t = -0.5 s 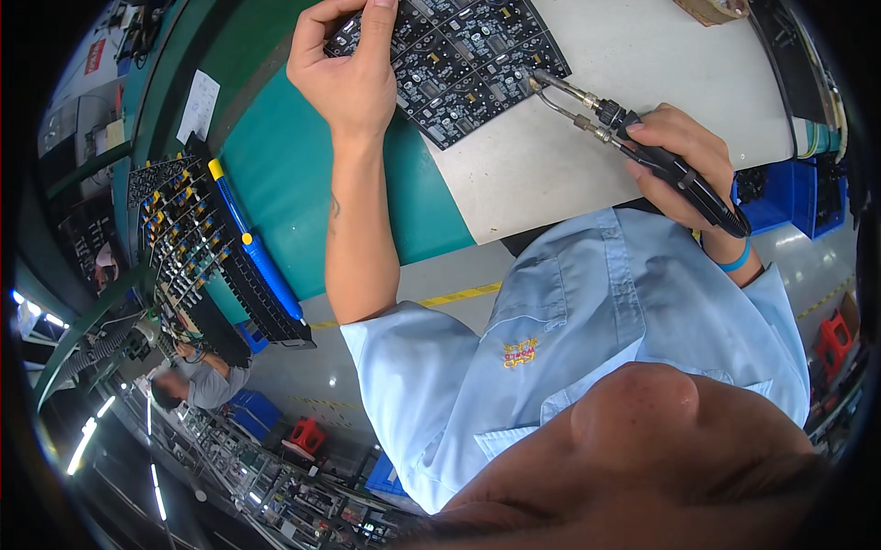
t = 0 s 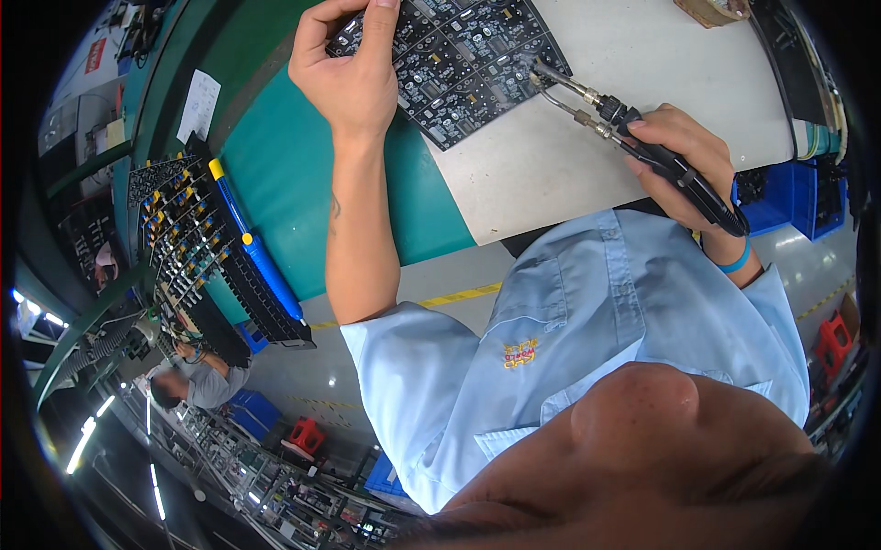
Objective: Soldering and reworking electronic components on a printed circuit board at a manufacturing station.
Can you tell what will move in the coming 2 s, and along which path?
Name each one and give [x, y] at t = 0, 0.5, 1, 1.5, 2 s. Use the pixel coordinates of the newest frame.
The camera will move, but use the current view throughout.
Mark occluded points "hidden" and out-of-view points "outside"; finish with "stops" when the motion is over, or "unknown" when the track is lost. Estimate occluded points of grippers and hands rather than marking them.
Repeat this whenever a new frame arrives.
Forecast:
black soldering gun with feed tube: [650, 148] [680, 139] [708, 131] [668, 155] [652, 155]

